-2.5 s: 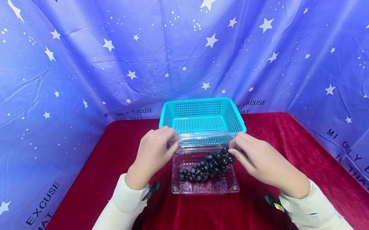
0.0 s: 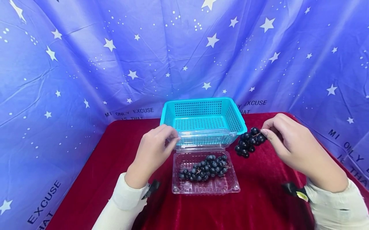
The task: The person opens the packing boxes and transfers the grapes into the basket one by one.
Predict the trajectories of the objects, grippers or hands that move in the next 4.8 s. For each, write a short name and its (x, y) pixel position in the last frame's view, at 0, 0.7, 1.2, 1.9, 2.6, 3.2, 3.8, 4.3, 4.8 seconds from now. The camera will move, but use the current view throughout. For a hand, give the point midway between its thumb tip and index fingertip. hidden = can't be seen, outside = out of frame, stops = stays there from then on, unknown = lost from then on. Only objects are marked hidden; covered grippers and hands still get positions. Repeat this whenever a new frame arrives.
small bunch of dark grapes: (250, 142) (249, 136) (245, 133) (239, 123) (235, 120) stops
right hand: (270, 132) (270, 127) (264, 123) (256, 114) (253, 113) (254, 112) (250, 114) (248, 116) (247, 117)

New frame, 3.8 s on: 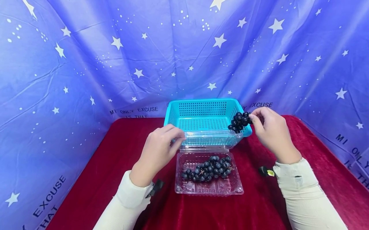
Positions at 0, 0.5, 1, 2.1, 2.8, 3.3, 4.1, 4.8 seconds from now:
small bunch of dark grapes: (240, 122) (239, 121) (238, 121) (237, 127) (234, 129) (231, 130) (223, 130) (223, 130)
right hand: (257, 116) (255, 118) (253, 119) (249, 123) (245, 127) (243, 130) stops

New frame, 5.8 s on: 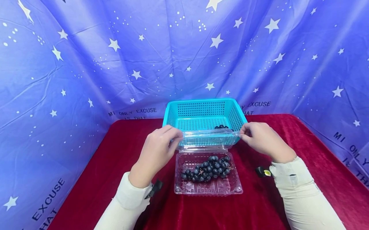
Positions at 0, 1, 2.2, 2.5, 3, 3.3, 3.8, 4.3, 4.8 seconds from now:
right hand: (247, 137) (245, 151) (241, 165) (239, 167) (238, 168) (237, 168) (236, 169) (236, 169) (234, 167)

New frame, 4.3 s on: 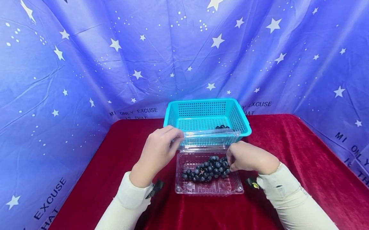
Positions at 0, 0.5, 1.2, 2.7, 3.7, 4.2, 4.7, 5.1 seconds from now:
right hand: (237, 169) (235, 167) (236, 163) (233, 156) (230, 157) (231, 157) (232, 156) (234, 155)

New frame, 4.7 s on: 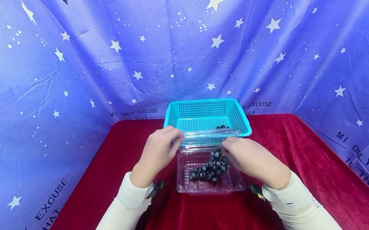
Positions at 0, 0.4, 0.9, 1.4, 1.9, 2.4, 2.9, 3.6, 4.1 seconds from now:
large bunch of dark grapes: (212, 167) (214, 167) (216, 165) (220, 163) (223, 161) (226, 159) (231, 156) (235, 153) (239, 149)
left hand: (188, 139) (188, 139) (188, 139) (188, 138) (187, 138) (187, 138) (187, 138) (184, 136) (183, 133)
right hand: (233, 156) (234, 155) (236, 154) (237, 152) (239, 150) (242, 148) (244, 146) (249, 141) (254, 138)

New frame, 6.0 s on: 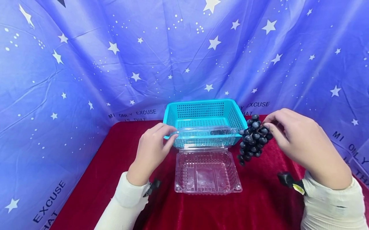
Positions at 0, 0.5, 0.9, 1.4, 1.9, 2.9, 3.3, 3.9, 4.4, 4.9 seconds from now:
large bunch of dark grapes: (254, 139) (255, 135) (256, 132) (255, 125) (256, 124) (253, 119) (253, 116) (252, 113) (252, 110) (248, 112)
right hand: (271, 126) (272, 122) (273, 118) (277, 111) (277, 109) (275, 105) (276, 103) (273, 104) (274, 102) (268, 105)

